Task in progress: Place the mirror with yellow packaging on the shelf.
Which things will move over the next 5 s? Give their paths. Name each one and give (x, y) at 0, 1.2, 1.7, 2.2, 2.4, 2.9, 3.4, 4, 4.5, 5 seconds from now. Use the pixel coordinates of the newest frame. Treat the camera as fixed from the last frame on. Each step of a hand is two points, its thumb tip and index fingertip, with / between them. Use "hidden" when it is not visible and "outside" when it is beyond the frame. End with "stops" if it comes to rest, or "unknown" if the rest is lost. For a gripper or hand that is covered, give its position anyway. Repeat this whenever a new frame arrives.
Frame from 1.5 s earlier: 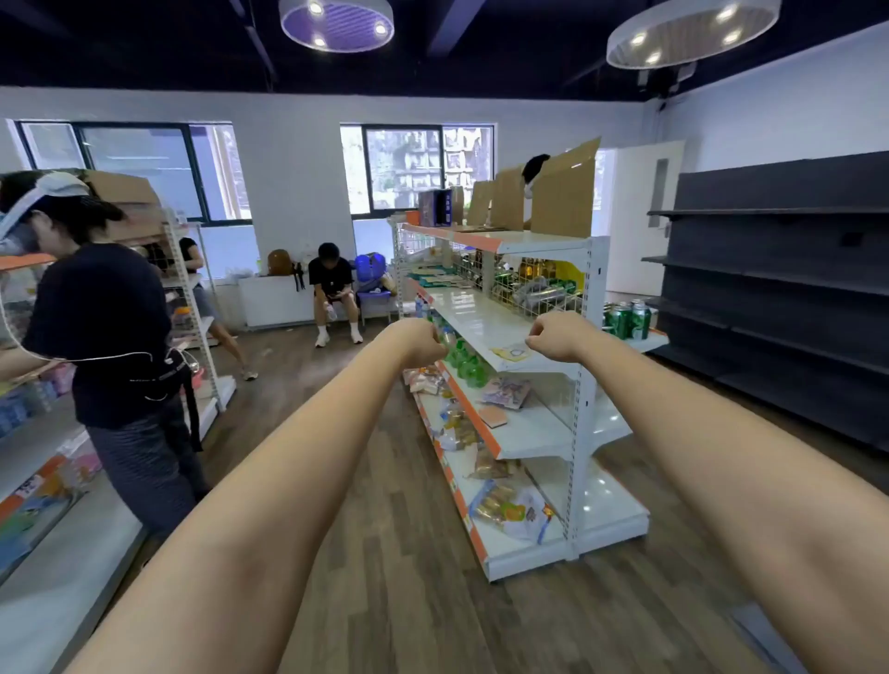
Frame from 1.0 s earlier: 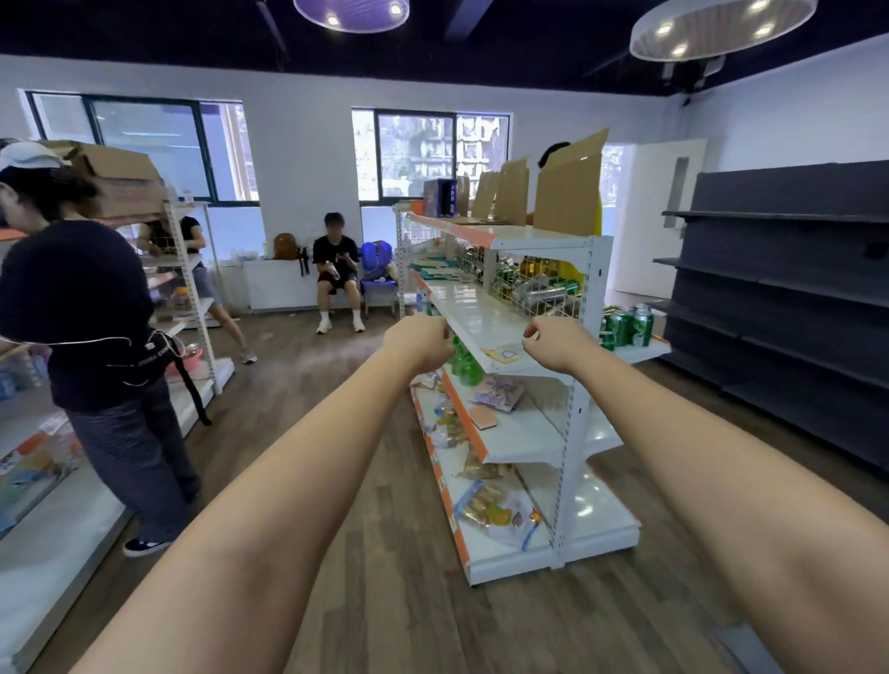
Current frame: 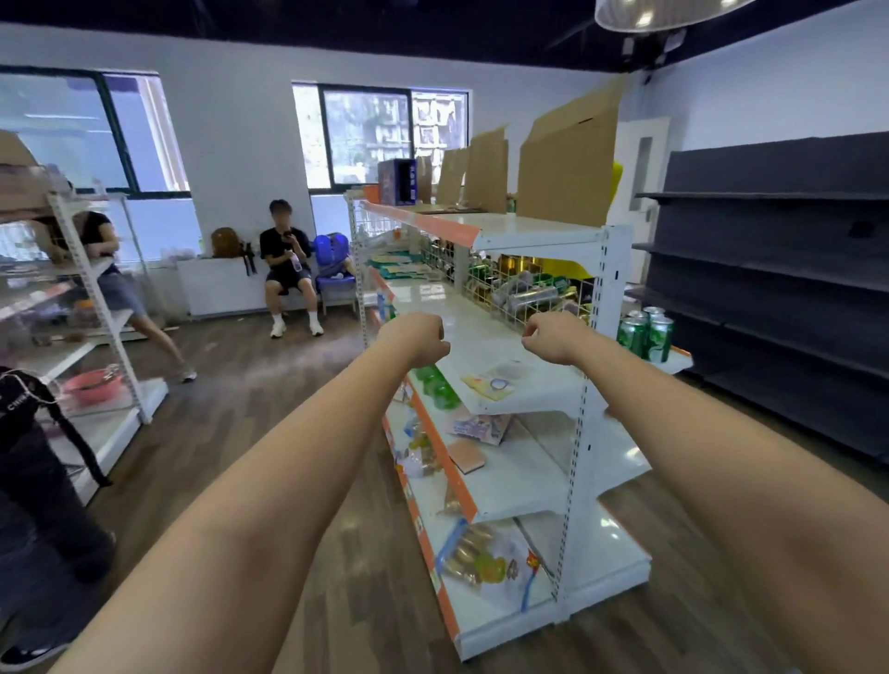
hand mirror in yellow and white packaging: (495, 381) (495, 381) (495, 381) (495, 381) (495, 381) (495, 381) (495, 381) (494, 371) (491, 341) (448, 310)
left hand: (445, 339)/(435, 330) (406, 309)/(402, 306) (437, 299)/(435, 297) (494, 315)/(497, 315) (496, 330)/(502, 330) (488, 353)/(495, 353) (483, 358)/(492, 357) (482, 359)/(493, 358) (473, 335)/(482, 334) (428, 316)/(434, 315)
right hand: (526, 337)/(528, 344) (477, 312)/(482, 315) (490, 301)/(501, 308) (536, 326)/(545, 337) (536, 345)/(548, 354) (520, 373)/(531, 380) (507, 376)/(537, 390) (506, 365)/(525, 376) (498, 343)/(515, 343) (453, 314)/(467, 309)

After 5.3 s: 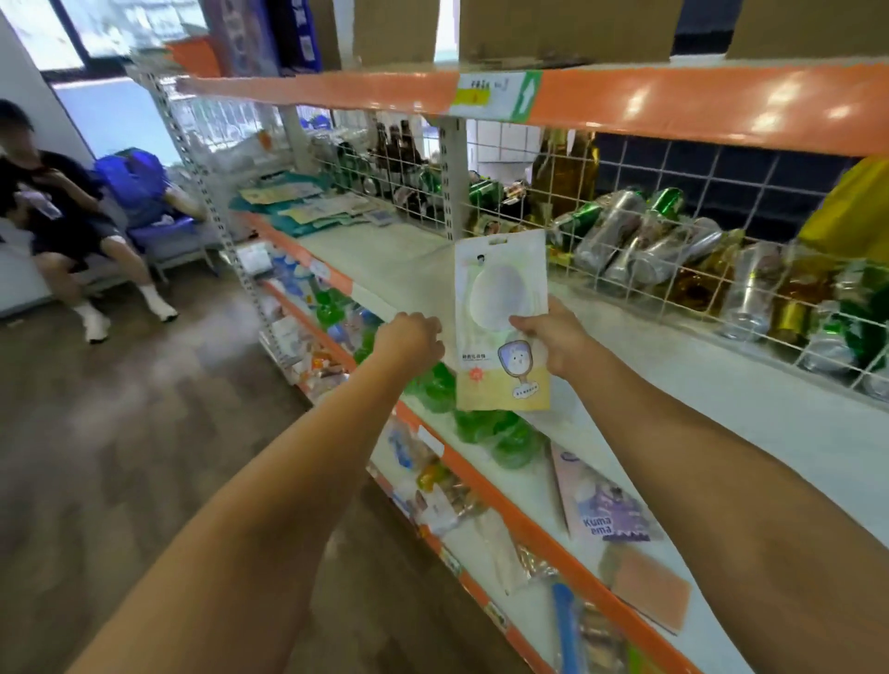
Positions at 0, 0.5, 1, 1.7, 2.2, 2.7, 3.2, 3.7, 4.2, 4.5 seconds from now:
hand mirror in yellow and white packaging: (501, 322) (386, 299) (357, 250) (381, 226) (392, 235) (399, 237) (400, 235) (392, 249) (401, 260) (403, 260)
left hand: (439, 337)/(435, 322) (336, 307)/(335, 306) (315, 262)/(315, 259) (346, 224)/(352, 220) (371, 221)/(381, 223) (392, 225)/(400, 232) (390, 217)/(397, 225) (385, 232)/(391, 239) (393, 243)/(401, 247) (393, 243)/(398, 247)
right hand: (506, 323)/(515, 300) (388, 298)/(406, 280) (360, 247)/(374, 234) (381, 224)/(402, 214) (389, 235)/(412, 226) (393, 236)/(411, 231) (407, 228)/(415, 229) (419, 243)/(425, 244) (425, 253)/(430, 251) (425, 252)/(433, 252)

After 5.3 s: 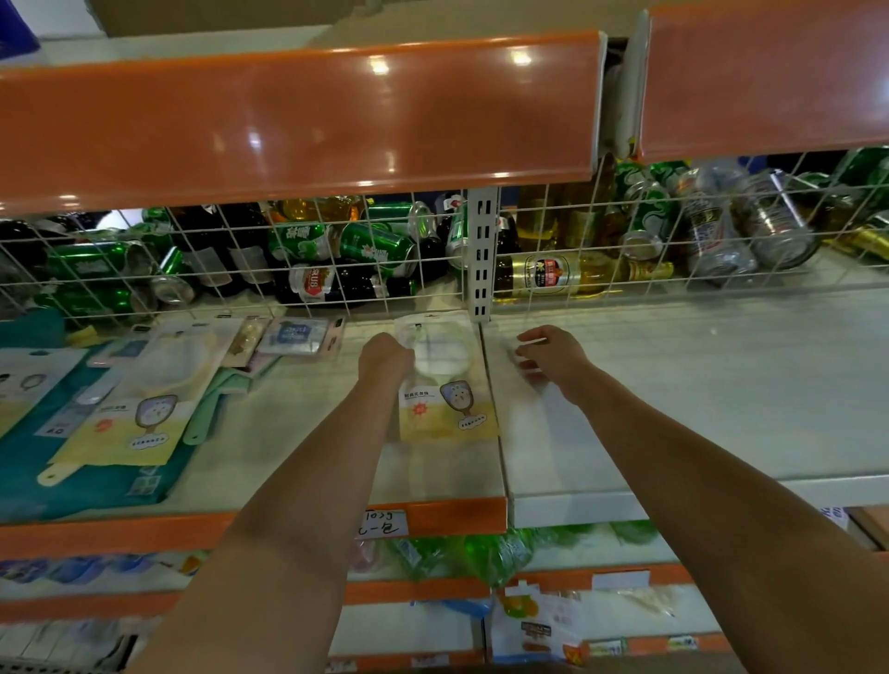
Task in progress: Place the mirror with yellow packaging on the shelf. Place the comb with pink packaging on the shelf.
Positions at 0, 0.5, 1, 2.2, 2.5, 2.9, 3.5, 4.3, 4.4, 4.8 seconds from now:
hand mirror in yellow and white packaging: (446, 377) (442, 378) (437, 398) (442, 422) stops
left hand: (406, 353)/(393, 356) (401, 352)/(385, 344) (400, 373)/(387, 368) (404, 372)/(387, 354) (371, 382)/(354, 366) (279, 400)/(262, 390) (140, 398)/(134, 389) (123, 388)/(122, 378) (121, 388)/(121, 378) (112, 389)/(117, 377)
right hand: (519, 350)/(519, 341) (522, 353)/(522, 344) (509, 357)/(508, 350) (483, 364)/(474, 350) (429, 375)/(421, 359) (340, 382)/(338, 364) (218, 393)/(229, 379) (182, 361)/(214, 352) (167, 364)/(207, 354) (161, 371)/(209, 357)

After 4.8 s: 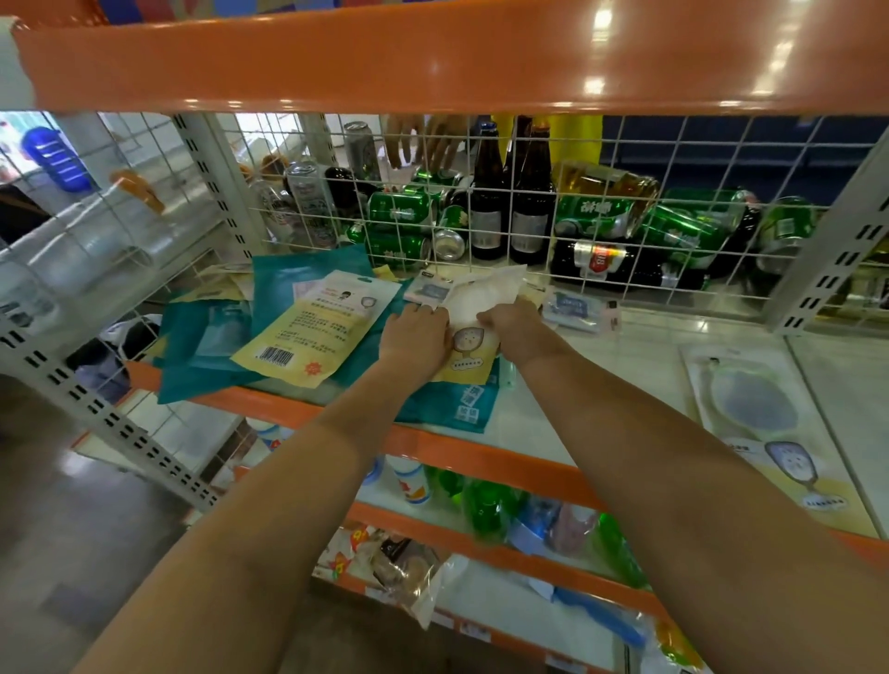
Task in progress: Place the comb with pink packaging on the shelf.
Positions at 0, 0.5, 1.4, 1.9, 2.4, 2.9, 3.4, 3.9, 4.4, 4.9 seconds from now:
hand mirror in yellow and white packaging: (472, 324) (536, 311) (885, 376) outside outside outside outside stops
left hand: (446, 322)/(438, 313) (472, 305)/(464, 297) (731, 341)/(716, 330) (820, 374)/(793, 363) (805, 385)/(786, 371) (806, 390)/(784, 379) (816, 376)/(790, 362) (705, 356)/(684, 341) (568, 323)/(555, 309) (468, 315)/(459, 302)
right hand: (476, 316)/(502, 312) (556, 305)/(559, 301) outside outside outside outside outside (768, 350)/(775, 338) (625, 320)/(631, 314) (526, 317)/(531, 314)

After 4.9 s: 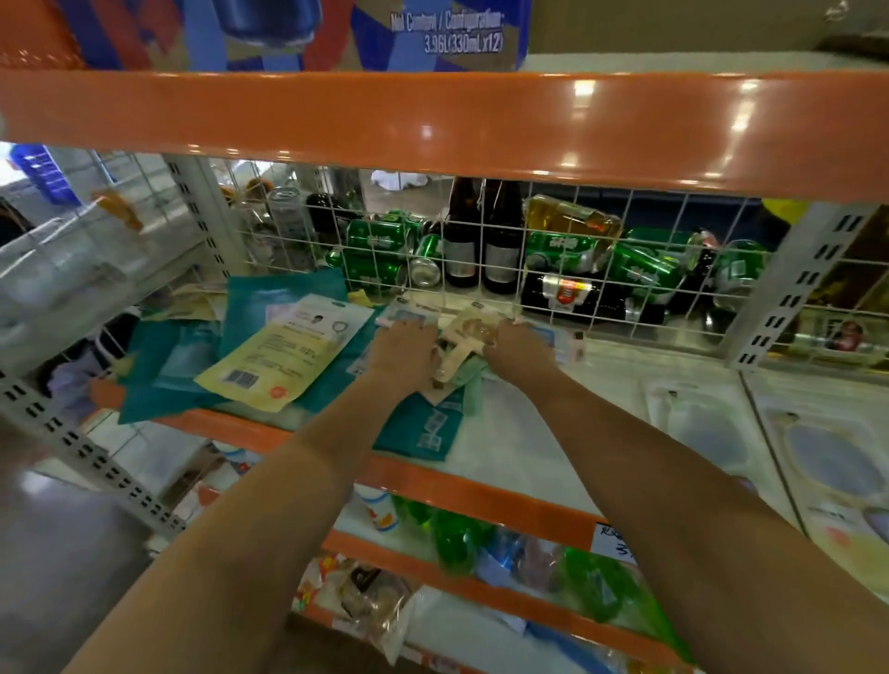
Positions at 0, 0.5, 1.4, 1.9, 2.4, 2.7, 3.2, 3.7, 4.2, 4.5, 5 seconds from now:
cream comb in pink packaging: (471, 333) (471, 333) (464, 313) (569, 323) (723, 366) (793, 381) (844, 395) (780, 384) (726, 370) (689, 371) (664, 384)
left hand: (435, 343)/(428, 330) (409, 330)/(404, 322) (434, 330)/(427, 321) (518, 350)/(511, 337) (645, 370)/(631, 359) (719, 380)/(702, 371) (774, 389)/(743, 380) (756, 384)/(749, 389) (692, 357)/(699, 361) (665, 365)/(657, 361) (638, 374)/(632, 377)
right hand: (493, 347)/(499, 343) (445, 336)/(479, 326) (460, 318)/(478, 319) (560, 334)/(563, 340) (728, 385)/(721, 380) (802, 411)/(791, 401) (845, 420)/(831, 409) (793, 419)/(775, 404) (787, 397)/(780, 392) (768, 402)/(764, 398) (748, 410)/(738, 404)

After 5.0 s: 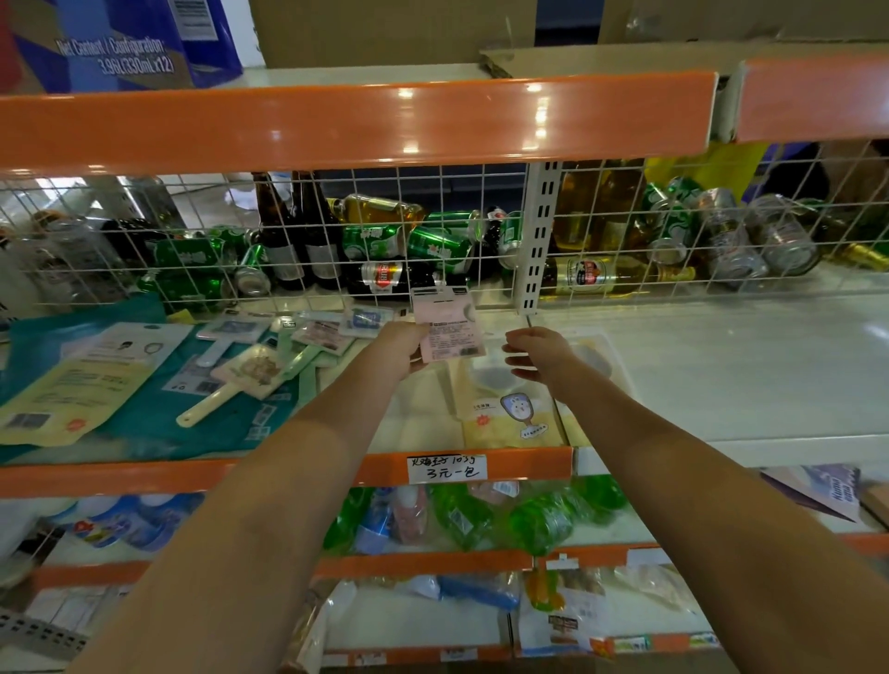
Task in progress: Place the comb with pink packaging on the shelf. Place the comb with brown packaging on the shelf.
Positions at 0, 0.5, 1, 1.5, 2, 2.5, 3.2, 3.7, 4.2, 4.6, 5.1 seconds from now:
cream comb in pink packaging: (449, 333) (436, 337) (416, 344) (413, 355) (422, 369) (423, 376) stops
left hand: (428, 330)/(429, 334) (416, 332)/(423, 338) (399, 342)/(401, 343) (394, 348)/(397, 351) (404, 362)/(407, 359) (404, 366)/(404, 367) (401, 378)/(394, 377) (396, 353)/(388, 343) (310, 365)/(302, 345) (253, 367)/(240, 347) (249, 387)/(227, 359)
right hand: (508, 339)/(505, 337) (497, 342)/(494, 343) (475, 344)/(472, 344) (472, 347)/(469, 348) (477, 349)/(474, 349) (481, 353)/(477, 352) (490, 354)/(483, 351) (462, 343)/(459, 332) (387, 344)/(382, 330) (326, 347)/(328, 333) (301, 365)/(305, 351)

